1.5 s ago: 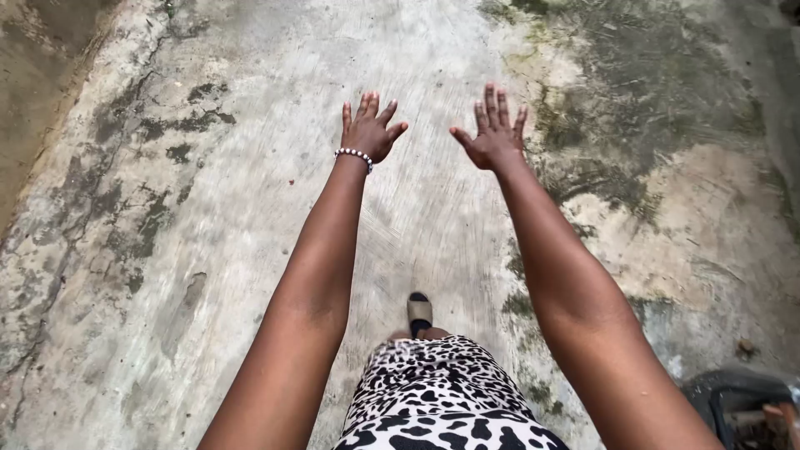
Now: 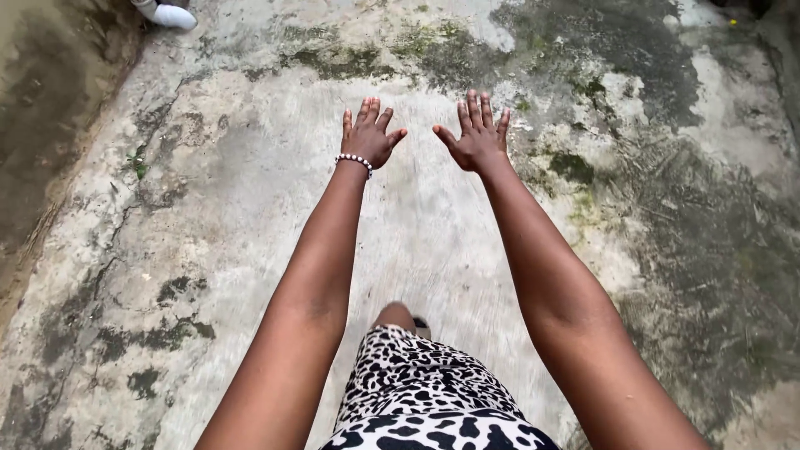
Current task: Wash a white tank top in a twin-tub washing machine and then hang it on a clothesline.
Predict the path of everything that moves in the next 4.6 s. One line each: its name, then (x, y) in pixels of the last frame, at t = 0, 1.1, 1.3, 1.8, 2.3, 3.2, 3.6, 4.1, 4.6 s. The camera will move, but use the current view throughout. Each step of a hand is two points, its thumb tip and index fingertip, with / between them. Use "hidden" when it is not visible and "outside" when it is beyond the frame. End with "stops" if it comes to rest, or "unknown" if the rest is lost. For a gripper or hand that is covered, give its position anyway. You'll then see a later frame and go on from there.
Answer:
left hand: (406, 130)/(389, 107) outside outside outside outside outside outside outside outside
right hand: (434, 127)/(463, 98) outside outside outside outside outside outside outside outside

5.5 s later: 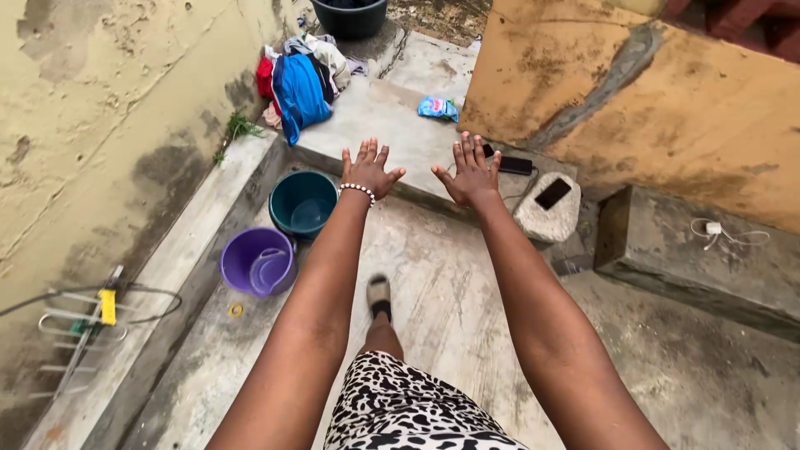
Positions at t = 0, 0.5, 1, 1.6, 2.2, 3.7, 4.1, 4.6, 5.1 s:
left hand: (404, 169)/(386, 143) (379, 43)/(365, 25) outside outside outside outside outside outside outside
right hand: (433, 167)/(458, 140) (404, 51)/(425, 34) outside outside outside outside outside outside outside

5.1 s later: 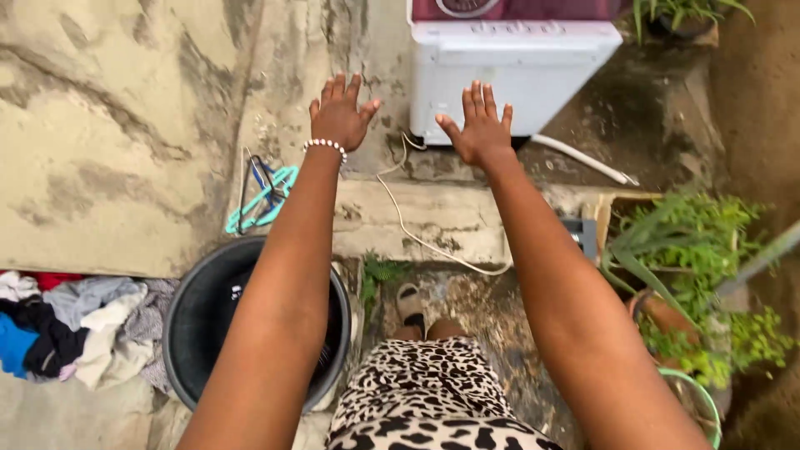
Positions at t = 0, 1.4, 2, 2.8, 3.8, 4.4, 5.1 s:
left hand: (377, 103)/(355, 73) outside outside outside outside outside outside
right hand: (438, 118)/(469, 86) outside outside outside outside outside outside

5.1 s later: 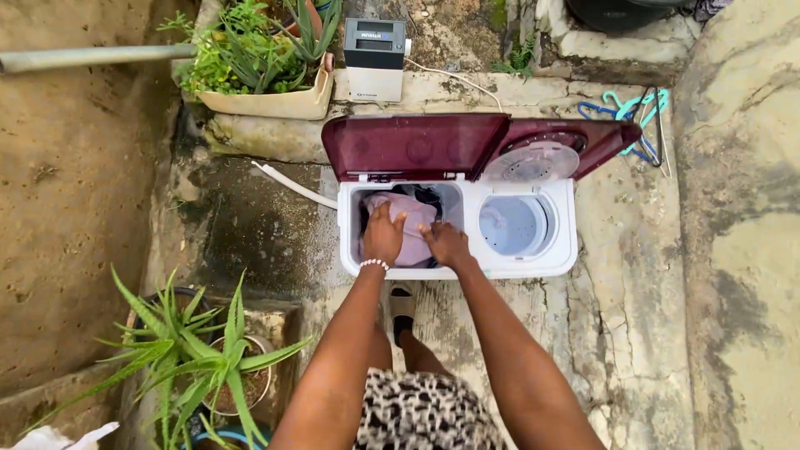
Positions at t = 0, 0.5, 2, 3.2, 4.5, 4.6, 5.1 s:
pale pink garment: (408, 225) (399, 225) (393, 247) (389, 236) (402, 226) (403, 226) (404, 232)
left hand: (403, 213)/(388, 202) (384, 211)/(373, 214) (379, 239)/(374, 227) (393, 218)/(386, 216) (404, 198)/(396, 198) (406, 199)/(400, 200) (400, 238)/(381, 212)
right hand: (420, 228)/(433, 228) (396, 239)/(411, 228) (390, 215)/(396, 211) (397, 218)/(394, 232) (409, 212)/(430, 209) (408, 214)/(432, 209) (417, 254)/(446, 229)

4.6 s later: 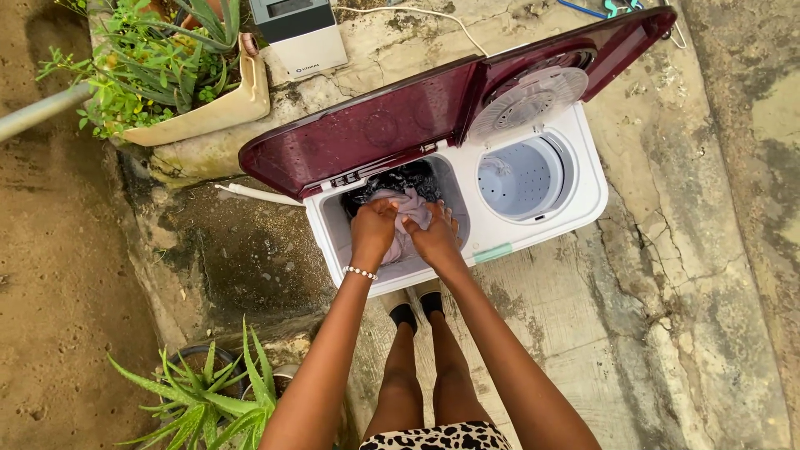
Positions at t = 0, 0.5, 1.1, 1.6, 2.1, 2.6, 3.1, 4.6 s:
black clothes hanger: (638, 1) (638, 1) (638, 1) (638, 1) (638, 1) (638, 1) (638, 1) outside
left hand: (396, 203)/(390, 205) (404, 241)/(374, 218) (522, 193)/(493, 161) (730, 160)/(695, 119) outside/(797, 14) outside outside outside
right hand: (404, 221)/(429, 203) (428, 260)/(452, 221) (522, 221)/(561, 186) (724, 190)/(780, 155) outside (798, 31)/outside (728, 22)/(760, 3) outside

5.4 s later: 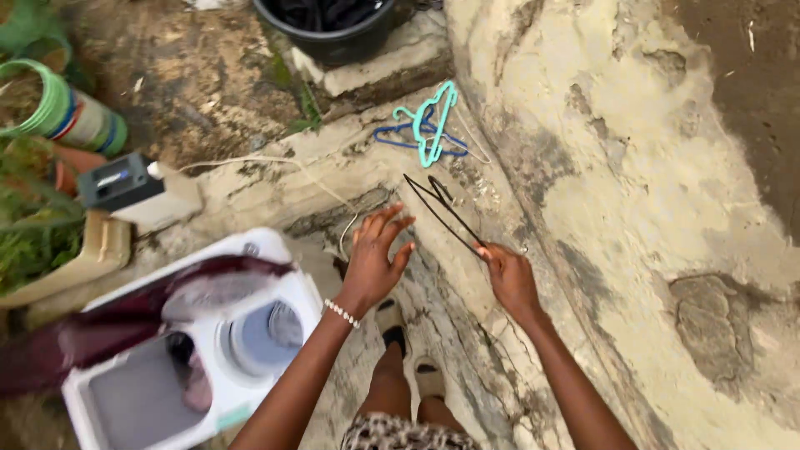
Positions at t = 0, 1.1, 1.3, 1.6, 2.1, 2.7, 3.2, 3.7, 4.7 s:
black clothes hanger: (444, 212) outside outside outside outside outside outside outside outside
white tank top: (285, 325) (285, 325) (285, 325) (285, 325) (285, 325) (322, 300) (303, 316) (249, 379) outside
left hand: (411, 246)/(412, 221) outside outside outside outside outside outside outside outside
right hand: (480, 246)/(476, 238) outside outside outside (231, 334)/(252, 324) (313, 316)/(311, 320) (309, 301)/(312, 297) (267, 344)/(271, 336) (2, 364)/(52, 372)

